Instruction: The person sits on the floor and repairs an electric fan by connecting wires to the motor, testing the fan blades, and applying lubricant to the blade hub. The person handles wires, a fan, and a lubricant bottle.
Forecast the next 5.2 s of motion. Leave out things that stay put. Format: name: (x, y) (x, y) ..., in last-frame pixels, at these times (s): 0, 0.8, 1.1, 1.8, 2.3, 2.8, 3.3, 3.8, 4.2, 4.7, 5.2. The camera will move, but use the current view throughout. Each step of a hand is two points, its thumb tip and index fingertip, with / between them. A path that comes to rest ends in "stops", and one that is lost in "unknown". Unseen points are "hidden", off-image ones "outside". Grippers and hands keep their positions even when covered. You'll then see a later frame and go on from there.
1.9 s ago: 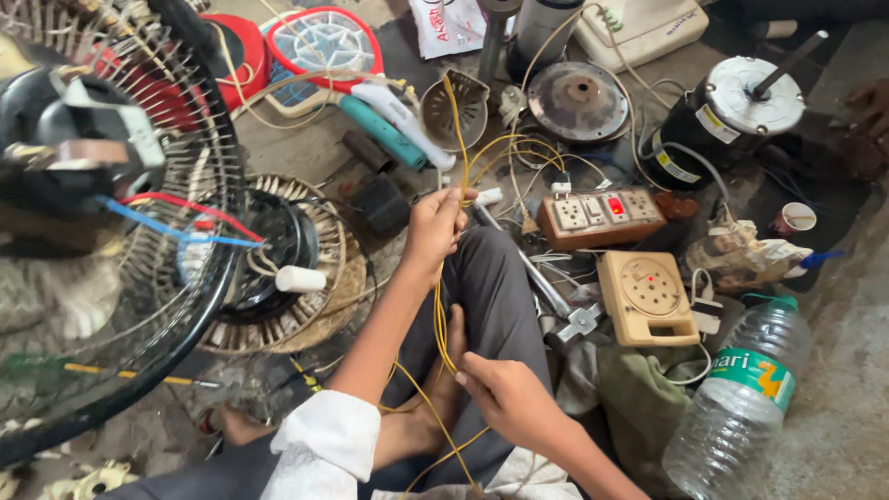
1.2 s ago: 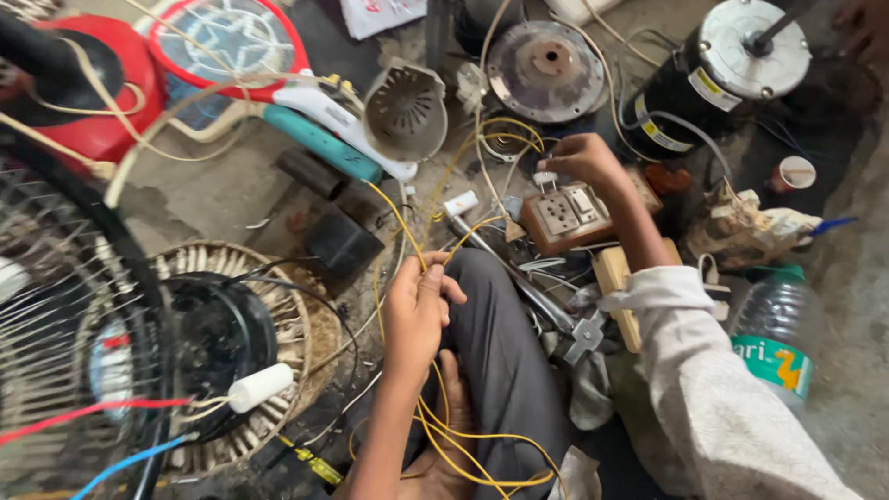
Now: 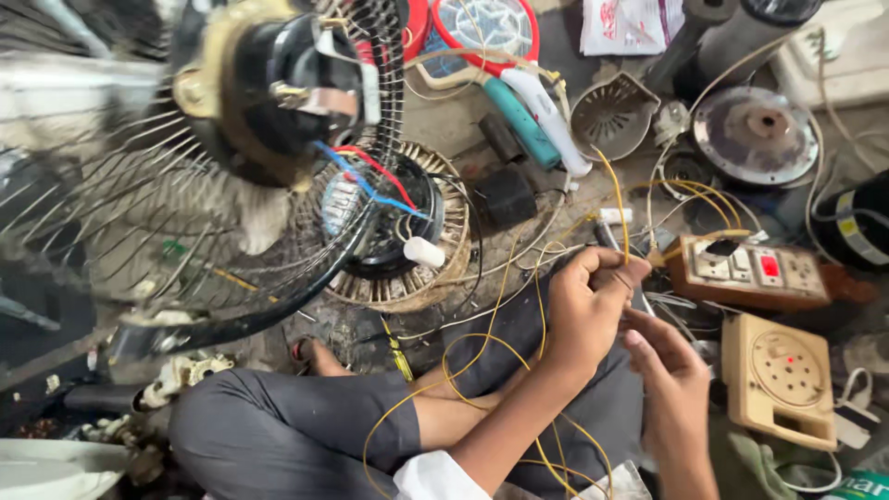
yellow test wire with black plug: (549, 340) (510, 381) (505, 399) (472, 370) (474, 370) (473, 372) (479, 374) (482, 369) (493, 365) (527, 397) (551, 362)
left hand: (646, 265)/(634, 268) (604, 355)/(595, 358) (461, 357)/(468, 369) (428, 312)/(437, 323) (428, 319)/(434, 328) (429, 322)/(435, 335) (447, 326)/(455, 339) (444, 313)/(450, 320) (454, 311)/(458, 317) (544, 349)/(537, 353) (590, 299)/(581, 301)
right hand: (635, 338)/(636, 316) (646, 299)/(639, 302) (611, 312)/(605, 317) (570, 296)/(560, 300) (523, 270)/(514, 270) (521, 273)/(512, 272) (530, 269)/(521, 268) (528, 266)/(519, 266) (538, 267)/(531, 264) (571, 332)/(568, 325) (703, 247)/(761, 258)

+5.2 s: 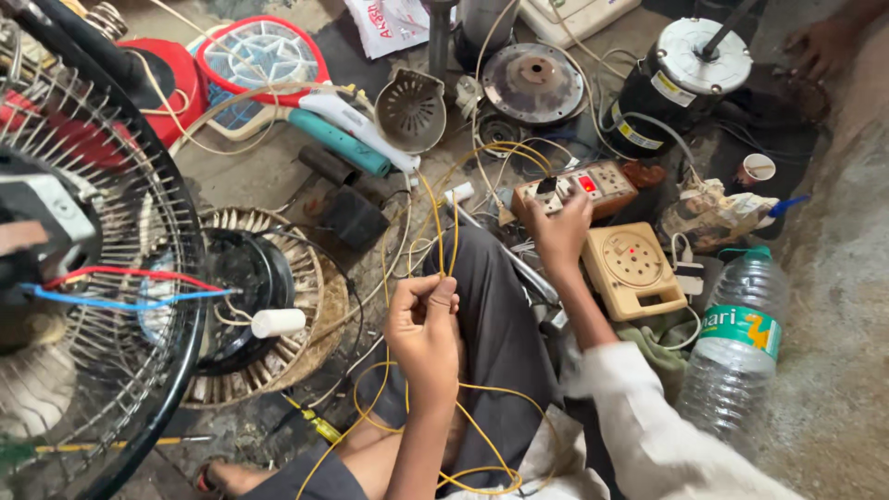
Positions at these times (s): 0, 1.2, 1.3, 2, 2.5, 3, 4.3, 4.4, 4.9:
yellow test wire with black plug: (438, 354) (311, 436) stops
white cylindrical capacitor with leads: (278, 322) (284, 310) (302, 312) (303, 328) (334, 336) (325, 345) (322, 324) (325, 327) (308, 317)
left hand: (451, 279)/(446, 284) (266, 313)/(254, 304) (277, 319)/(277, 309) (268, 325)/(263, 320) (285, 336)/(288, 326) (272, 341)/(271, 328) (273, 317)/(277, 308) (274, 322)/(278, 311) (255, 302)/(260, 293)
right hand: (528, 189)/(571, 178) (341, 293)/(344, 288) (341, 295)/(338, 284) (286, 303)/(279, 290) (336, 291)/(336, 288) (333, 300)/(342, 302) (327, 279)/(334, 286) (328, 283)/(335, 288) (311, 277)/(320, 283)

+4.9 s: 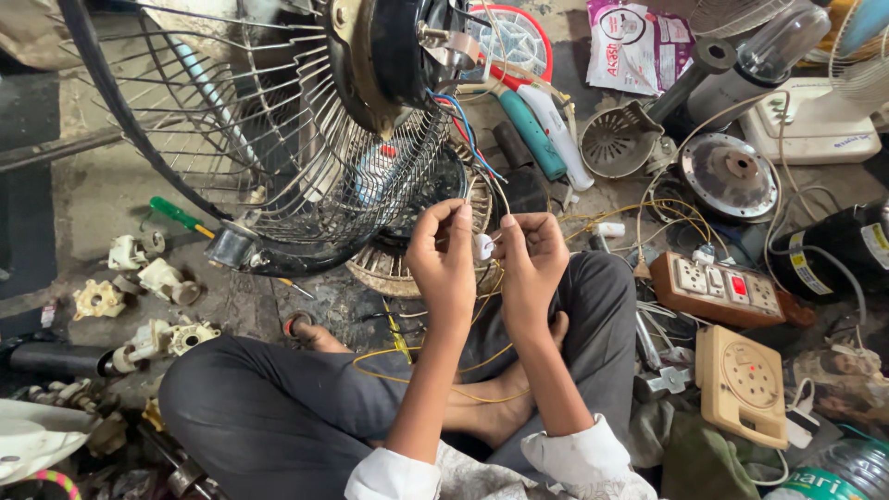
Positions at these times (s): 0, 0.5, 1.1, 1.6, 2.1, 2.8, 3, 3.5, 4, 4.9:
white cylindrical capacitor with leads: (482, 247) (478, 260) (486, 264) (503, 292) (524, 326) (516, 327) (520, 327) (514, 280) (487, 275) (471, 266)
left hand: (463, 210)/(465, 207) (462, 223)/(463, 223) (479, 253)/(476, 252) (470, 208)/(467, 197) (461, 169)/(461, 179) (451, 212)/(437, 195) (458, 191)/(445, 180) (528, 272)/(519, 243) (500, 245)/(507, 249) (479, 210)/(483, 205)
right hand: (509, 217)/(510, 226) (498, 226)/(497, 230) (499, 240)/(494, 239) (500, 264)/(492, 264) (510, 300)/(507, 304) (518, 301)/(514, 293) (527, 293)/(524, 271) (528, 249)/(525, 218) (532, 199)/(531, 203) (502, 197)/(507, 193)

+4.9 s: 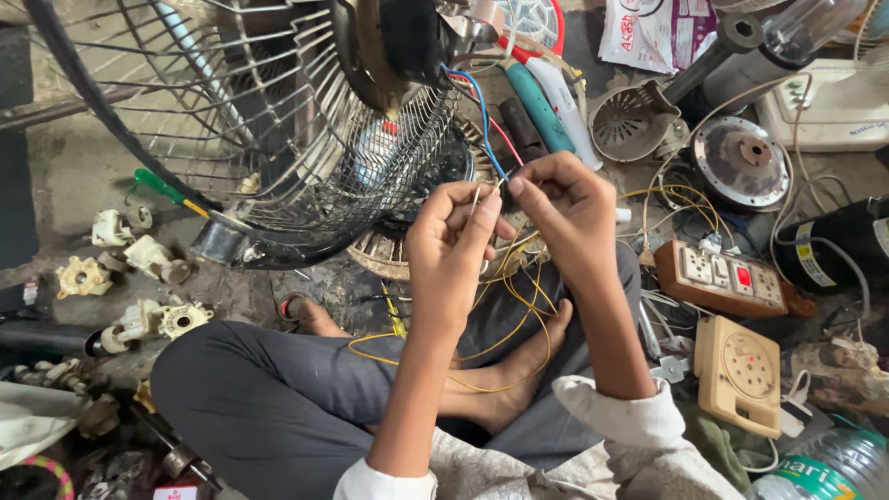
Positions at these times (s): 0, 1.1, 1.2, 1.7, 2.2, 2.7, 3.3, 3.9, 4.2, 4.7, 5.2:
black table fan with wire cage: (299, 111) (299, 111) (299, 111) (299, 111) (303, 101) (294, 81) (296, 77) (313, 69) (313, 79) (303, 72) (306, 75)
white cylindrical capacitor with leads: (479, 257) (495, 268) (497, 267) (493, 264) (472, 269) (478, 255) (496, 243) (522, 241) (524, 245) (517, 236) (522, 231)
left hand: (491, 199)/(496, 193) (509, 199)/(523, 194) (511, 201)/(522, 195) (505, 197)/(515, 194) (463, 203)/(486, 201) (503, 199)/(501, 193) (522, 185)/(514, 176) (530, 184)/(536, 166) (525, 188)/(532, 172) (529, 187)/(531, 172) (541, 184)/(543, 167)
right hand: (515, 185)/(520, 180) (534, 199)/(547, 188) (542, 201)/(549, 194) (527, 204)/(540, 186) (558, 165)/(556, 171) (531, 169)/(528, 169) (543, 181)/(534, 179) (551, 185)/(565, 164) (551, 187)/(568, 173) (561, 184)/(563, 175) (586, 190)/(591, 169)

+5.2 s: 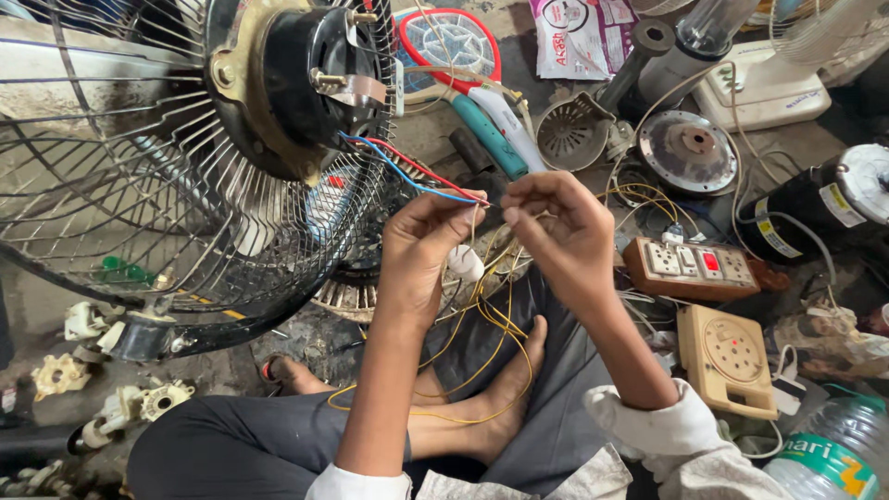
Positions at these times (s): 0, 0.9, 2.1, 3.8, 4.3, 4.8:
black table fan with wire cage: (215, 160) (213, 165) (251, 149) (358, 218) stops
white cylindrical capacitor with leads: (465, 262) (457, 243) (463, 248) hidden hidden hidden
left hand: (474, 215)/(473, 198) (463, 215)/(469, 200) (443, 208)/(426, 195) unknown
right hand: (516, 214)/(517, 194) (492, 212)/(497, 199) (656, 339)/(654, 335) (393, 322)/(390, 315) outside outside

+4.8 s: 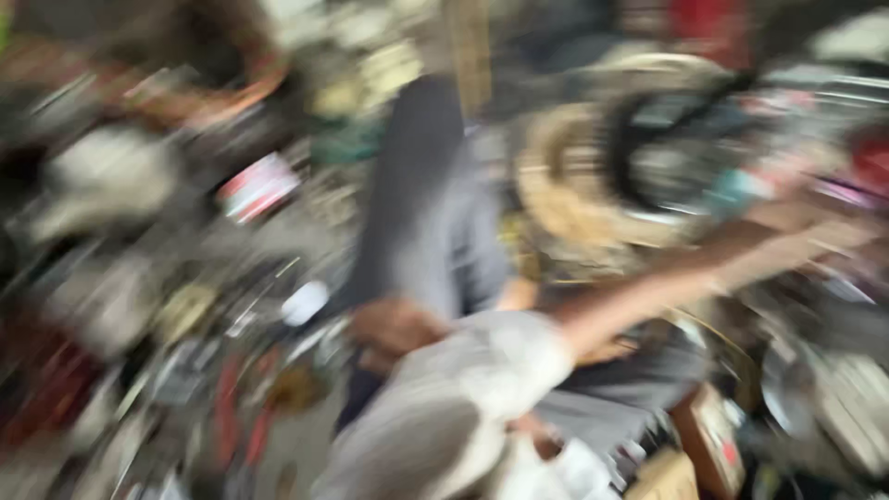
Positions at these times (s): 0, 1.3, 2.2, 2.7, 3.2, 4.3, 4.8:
black table fan with wire cage: (694, 153) (694, 153) (855, 68) (875, 154) (862, 145) (847, 136) (877, 120)
left hand: (851, 232)/(868, 235) (622, 224)/(614, 204) (730, 244)/(722, 226) outside outside outside outside
right hand: (395, 361)/(384, 346) (708, 319)/(729, 320) (650, 197)/(700, 194) (696, 243)/(728, 224) (707, 226)/(748, 198) (690, 246)/(745, 208) (695, 244)/(763, 213)

